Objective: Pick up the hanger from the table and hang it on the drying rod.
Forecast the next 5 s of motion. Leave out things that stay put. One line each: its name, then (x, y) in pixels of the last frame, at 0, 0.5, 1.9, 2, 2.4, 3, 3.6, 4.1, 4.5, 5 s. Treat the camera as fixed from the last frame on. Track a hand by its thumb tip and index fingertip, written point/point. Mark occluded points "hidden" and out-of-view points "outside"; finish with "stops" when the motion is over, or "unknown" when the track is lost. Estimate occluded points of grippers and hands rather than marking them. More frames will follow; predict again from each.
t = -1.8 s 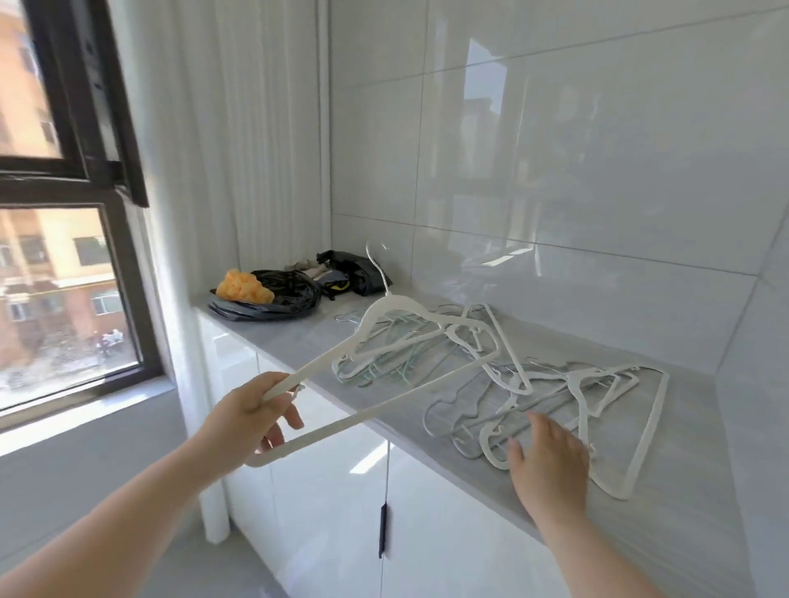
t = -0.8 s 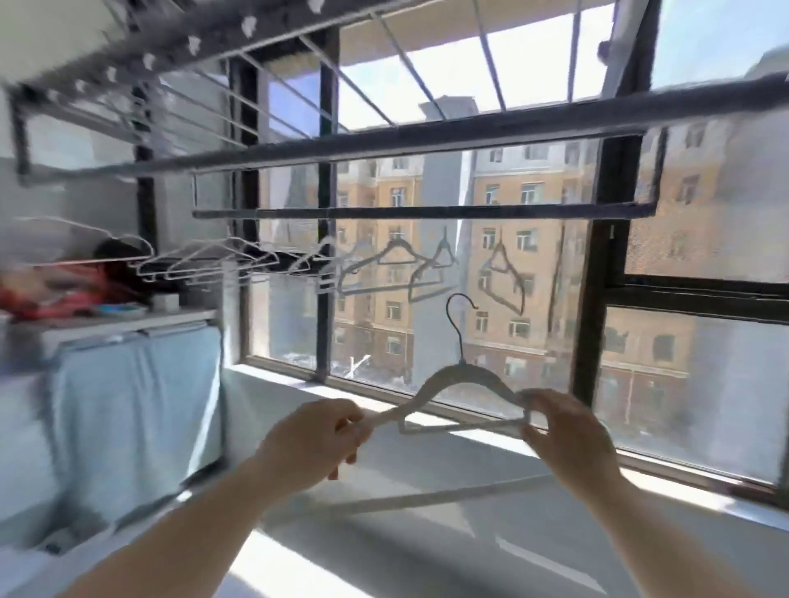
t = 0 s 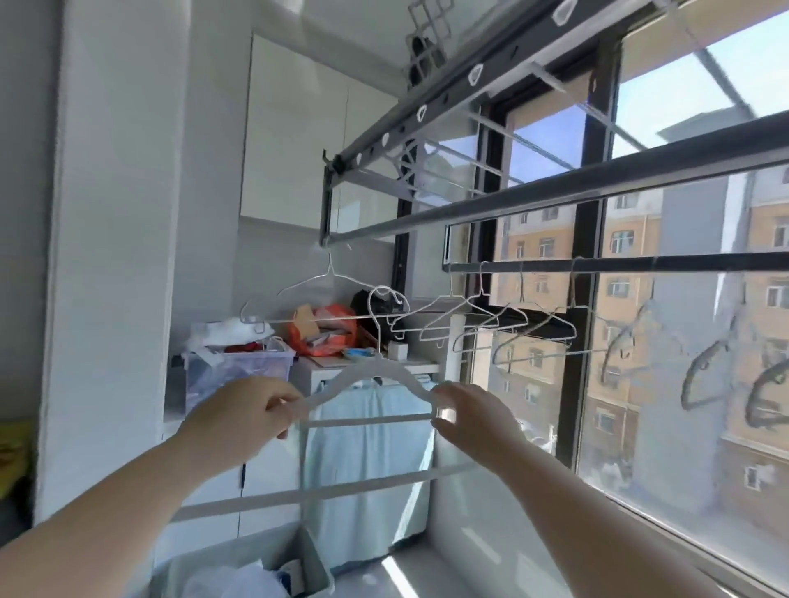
white plastic hanger: (367, 425) (315, 358) (332, 292) (332, 293) (334, 297) (330, 295) (300, 294) hidden hidden hidden
left hand: (309, 397)/(303, 422) (273, 344)/(271, 357) (317, 283)/(321, 289) (319, 285)/(322, 291) (320, 287)/(325, 293) (324, 281)/(325, 276) (374, 322)/(380, 324) outside unknown
right hand: (432, 406)/(425, 388) (357, 313)/(362, 285) (372, 226)/(380, 220) (374, 226)/(382, 221) (374, 227)/(383, 222) (372, 231)/(376, 216) (423, 285)/(425, 279) unknown

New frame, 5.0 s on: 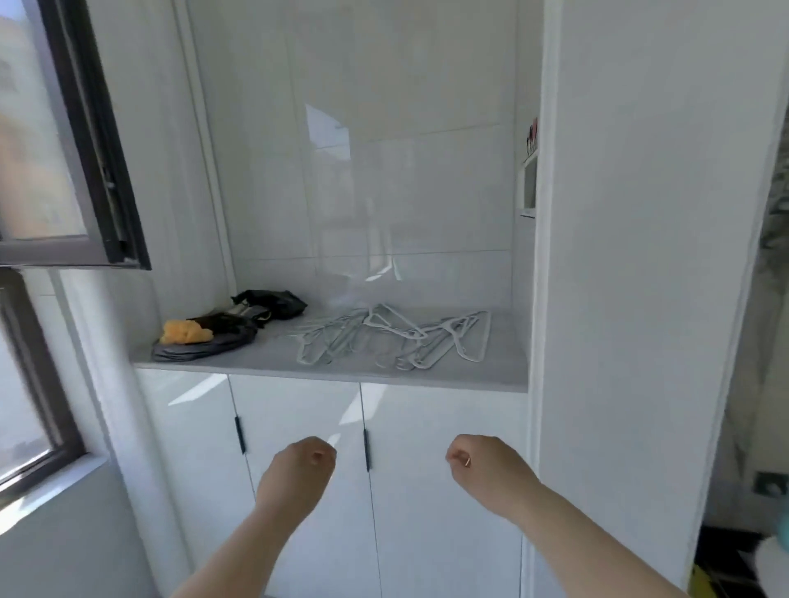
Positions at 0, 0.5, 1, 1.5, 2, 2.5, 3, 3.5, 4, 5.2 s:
white plastic hanger: (392, 322) (392, 322) (392, 322) (392, 321) (395, 322) (389, 315) (386, 315) (292, 375) outside hidden
left hand: (325, 450)/(337, 460) (371, 376)/(381, 375) (386, 330)/(391, 337) (395, 330)/(393, 331) (400, 327)/(395, 332) (379, 312)/(384, 316) (356, 315)/(364, 316) (259, 365)/(265, 369) unknown
right hand: (456, 451)/(444, 461) (450, 367)/(446, 367) (439, 355)/(445, 342) (440, 346)/(449, 339) (440, 353)/(448, 343) (440, 352)/(447, 346) (433, 342)/(437, 336) (307, 277)/(298, 253) outside unknown

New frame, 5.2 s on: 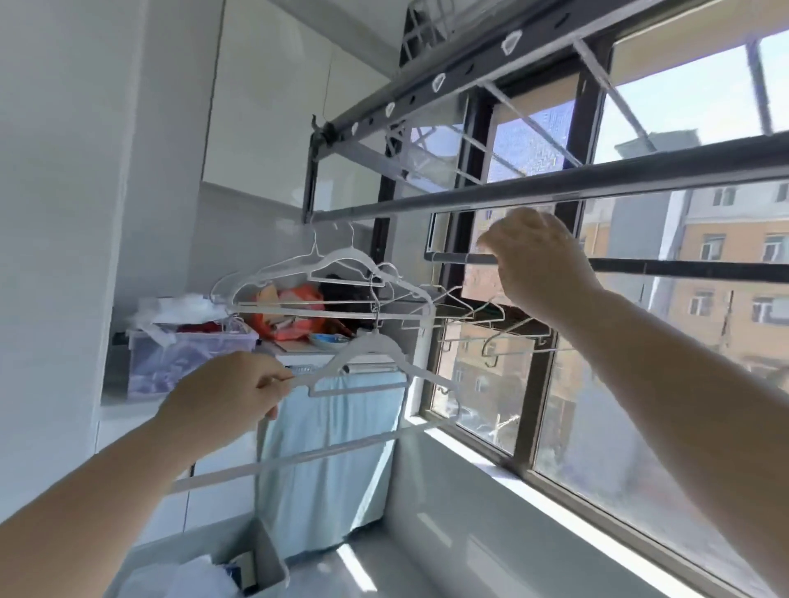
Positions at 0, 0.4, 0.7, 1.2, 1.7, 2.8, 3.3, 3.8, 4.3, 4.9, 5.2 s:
white plastic hanger: (351, 395) (380, 317) (396, 318) (385, 307) (386, 282) (397, 302) (408, 300) stops
left hand: (291, 376)/(295, 396) (325, 286)/(325, 301) (329, 278)/(331, 294) (305, 270)/(308, 289) (307, 254)/(314, 266) (336, 266)/(333, 257) (352, 285)/(358, 281) (597, 410)/(611, 417) unknown
right hand: (505, 250)/(477, 233) (467, 204)/(468, 175) (461, 214)/(465, 185) (459, 221)/(463, 186) (466, 224)/(470, 189) (453, 228)/(465, 180) (489, 259)/(481, 222) outside unknown

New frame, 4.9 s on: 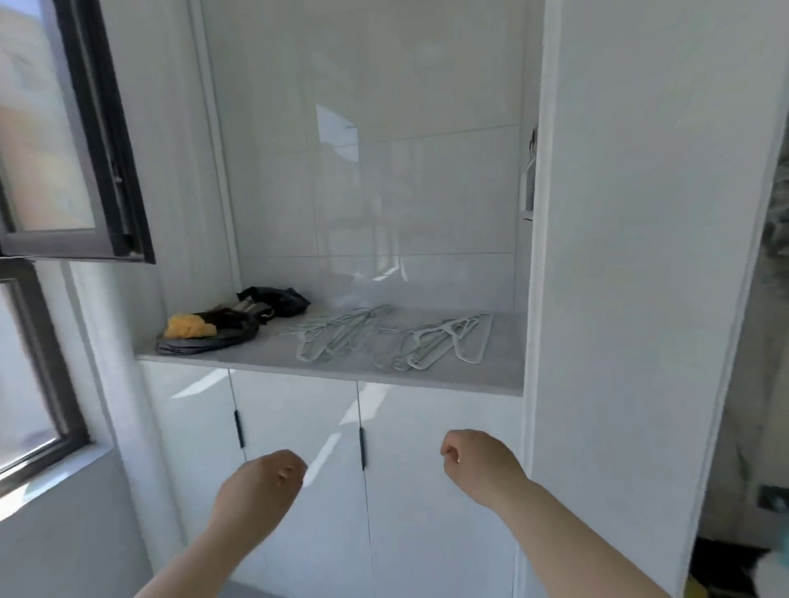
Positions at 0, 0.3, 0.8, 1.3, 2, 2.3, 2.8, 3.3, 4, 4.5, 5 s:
white plastic hanger: (469, 337) (469, 337) (469, 337) (463, 324) (464, 314) (465, 292) (377, 299) (223, 354) hidden hidden hidden
left hand: (296, 463)/(309, 470) (364, 401)/(369, 391) (392, 352)/(381, 341) (389, 368)/(387, 376) (389, 369)/(388, 377) (394, 354)/(386, 351) (357, 328)/(355, 326) (254, 344)/(228, 351) unknown
right hand: (451, 447)/(439, 455) (460, 414)/(455, 402) (449, 356)/(453, 346) (455, 350)/(454, 346) (476, 337)/(472, 331) (483, 327)/(477, 318) (418, 322)/(409, 316) (297, 380)/(288, 370) unknown

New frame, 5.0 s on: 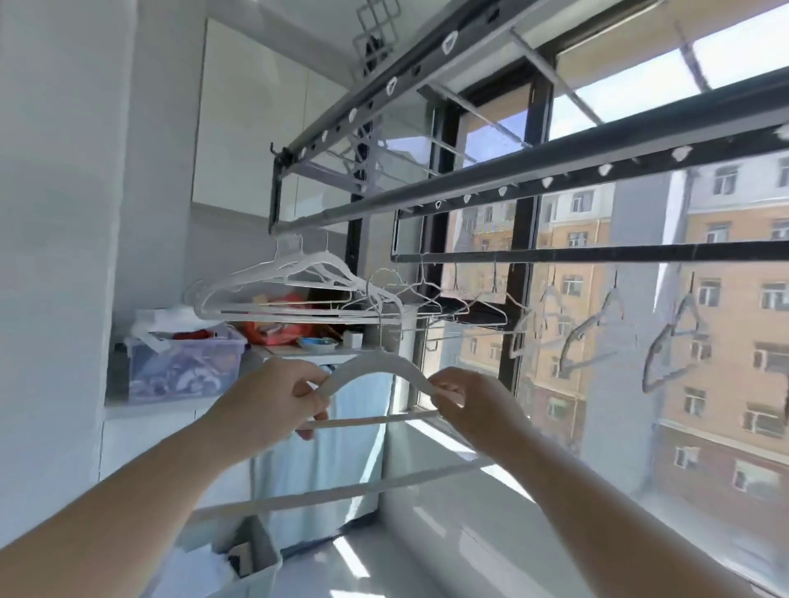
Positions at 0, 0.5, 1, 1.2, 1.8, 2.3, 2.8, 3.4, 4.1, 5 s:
white plastic hanger: (367, 423) (342, 308) (360, 292) (361, 291) (370, 298) stops
left hand: (334, 389)/(337, 401) (303, 281)/(310, 288) (326, 264)/(322, 279) (328, 265)/(319, 278) (339, 265)/(341, 270) (339, 272)/(348, 267) (600, 479)/(617, 500) unknown
right hand: (431, 388)/(417, 378) (401, 232)/(390, 219) (430, 193)/(437, 173) (429, 197)/(434, 173) (423, 201)/(433, 177) (424, 242)/(420, 221) outside unknown

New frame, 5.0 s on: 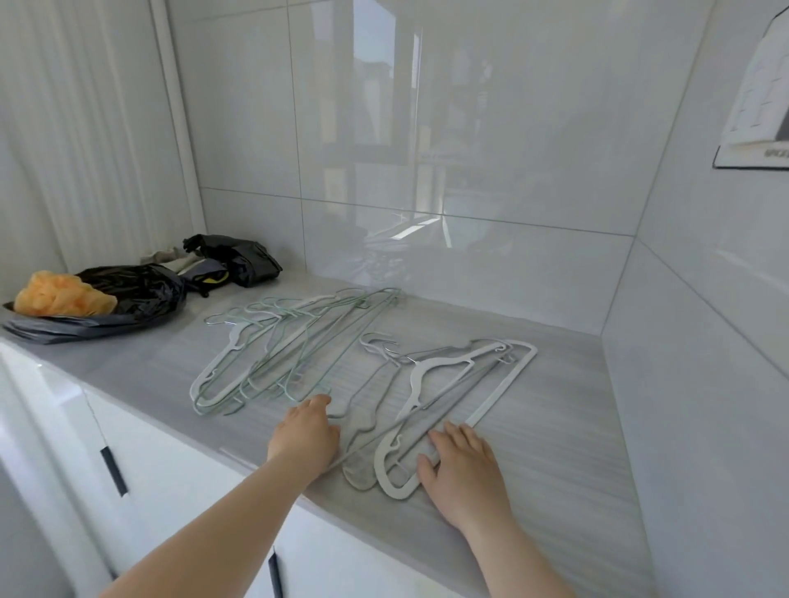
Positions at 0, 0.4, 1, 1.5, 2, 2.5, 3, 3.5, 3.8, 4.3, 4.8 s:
gray wire hanger: (388, 395) (394, 376) (314, 353) outside hidden hidden hidden hidden hidden hidden hidden
left hand: (331, 420)/(326, 393) (321, 394)/(343, 386) (226, 384)/(250, 370) unknown
right hand: (420, 444)/(426, 414) (432, 449)/(428, 414) (429, 441)/(435, 406) (127, 338)/(134, 283) unknown

